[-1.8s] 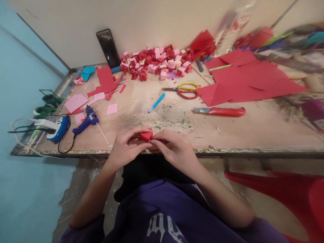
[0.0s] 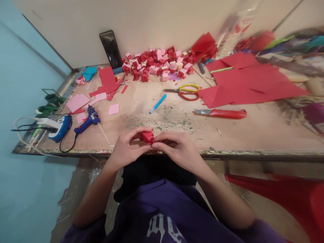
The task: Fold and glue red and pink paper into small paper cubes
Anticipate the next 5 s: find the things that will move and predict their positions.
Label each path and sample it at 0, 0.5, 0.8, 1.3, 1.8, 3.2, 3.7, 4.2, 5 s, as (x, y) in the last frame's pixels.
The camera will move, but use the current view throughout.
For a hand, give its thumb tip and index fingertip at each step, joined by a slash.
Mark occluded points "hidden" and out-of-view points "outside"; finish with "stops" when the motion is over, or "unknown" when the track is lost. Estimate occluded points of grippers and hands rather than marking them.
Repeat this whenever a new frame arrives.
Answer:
right hand: (152, 143)/(152, 146) (152, 143)/(151, 146) (152, 142)/(152, 145) (154, 141)/(152, 145) (154, 139)/(151, 143) (152, 143)/(148, 133) (152, 145)/(149, 137) (151, 144)/(148, 137) (153, 146)/(152, 145)

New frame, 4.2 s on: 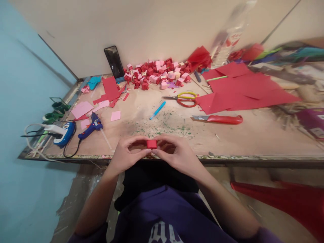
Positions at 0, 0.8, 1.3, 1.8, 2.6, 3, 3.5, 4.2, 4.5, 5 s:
right hand: (151, 149)/(148, 142) (153, 151)/(152, 150) (152, 153)/(151, 150) (152, 152)/(150, 149) (152, 152)/(151, 148) (151, 152)/(150, 149) (150, 152)/(148, 147) (152, 149)/(147, 140) (154, 146)/(154, 143) (156, 146)/(156, 150)

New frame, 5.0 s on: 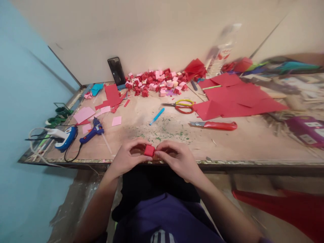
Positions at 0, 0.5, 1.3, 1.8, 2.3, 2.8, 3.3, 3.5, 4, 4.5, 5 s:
small red paper cube figure: (149, 151) (148, 153) (149, 153) (149, 148) (150, 148) (149, 146) stops
left hand: (153, 159)/(150, 147) (153, 159)/(149, 150) (153, 162)/(149, 151) (151, 155)/(143, 143) (154, 156)/(147, 146) (150, 151)/(149, 143) (150, 151)/(150, 143) (150, 150)/(150, 143) (150, 152)/(149, 144) (149, 151)/(149, 141) (150, 150)/(149, 141)
right hand: (155, 151)/(156, 154) (153, 156)/(152, 155) (153, 157)/(153, 158) (153, 154)/(153, 156) (153, 152)/(153, 155) (153, 152)/(153, 155) stops

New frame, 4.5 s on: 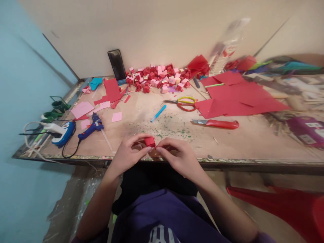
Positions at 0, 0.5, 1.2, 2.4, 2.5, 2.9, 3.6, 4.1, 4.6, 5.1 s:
left hand: (151, 148)/(151, 138) (152, 147)/(152, 138) (152, 149)/(153, 140) (152, 149)/(155, 143) stops

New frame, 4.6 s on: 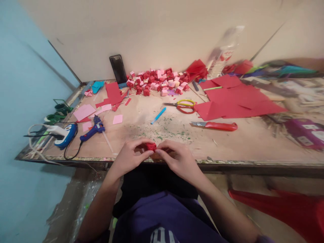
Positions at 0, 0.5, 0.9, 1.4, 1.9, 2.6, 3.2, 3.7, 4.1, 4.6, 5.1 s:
blue pen: (160, 115) (160, 115) (160, 115) (160, 115) (160, 115) (160, 115) (160, 115) (160, 115) (160, 115) (160, 115) (154, 119)
right hand: (157, 149)/(156, 153) (157, 149)/(156, 153) (157, 149)/(156, 153) (156, 149)/(156, 153) (157, 149)/(156, 153) (157, 149)/(156, 153) (157, 149)/(156, 153) (156, 149)/(156, 152) (155, 149)/(155, 151) (157, 150)/(154, 153) (155, 120)/(150, 121)

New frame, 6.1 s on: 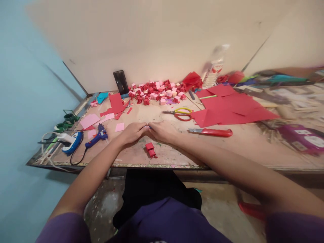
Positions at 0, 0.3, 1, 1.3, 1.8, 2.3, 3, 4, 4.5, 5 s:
small red paper cube figure: (151, 150) (151, 150) (151, 150) (151, 150) (151, 150) (148, 144) (145, 126) stops
blue pen: (151, 127) (154, 126) (154, 114) (156, 110) (157, 116) (153, 118) (163, 120) (157, 124) stops
clear pen cap: hidden (147, 127) (141, 128) (138, 129) (138, 128) (138, 128) hidden hidden hidden hidden
left hand: (149, 127)/(146, 133) (149, 126)/(143, 134) (136, 121)/(137, 118) (146, 131)/(144, 123) (157, 165)/(152, 142) (152, 149)/(148, 146) (147, 127)/(146, 126) (144, 127)/(145, 124) stops
right hand: (148, 129)/(150, 129) (145, 128)/(153, 125) (158, 122)/(154, 117) (157, 118)/(152, 114) (157, 118)/(152, 113) (156, 118)/(152, 112) (155, 115)/(153, 117) (149, 124)/(149, 124) stops

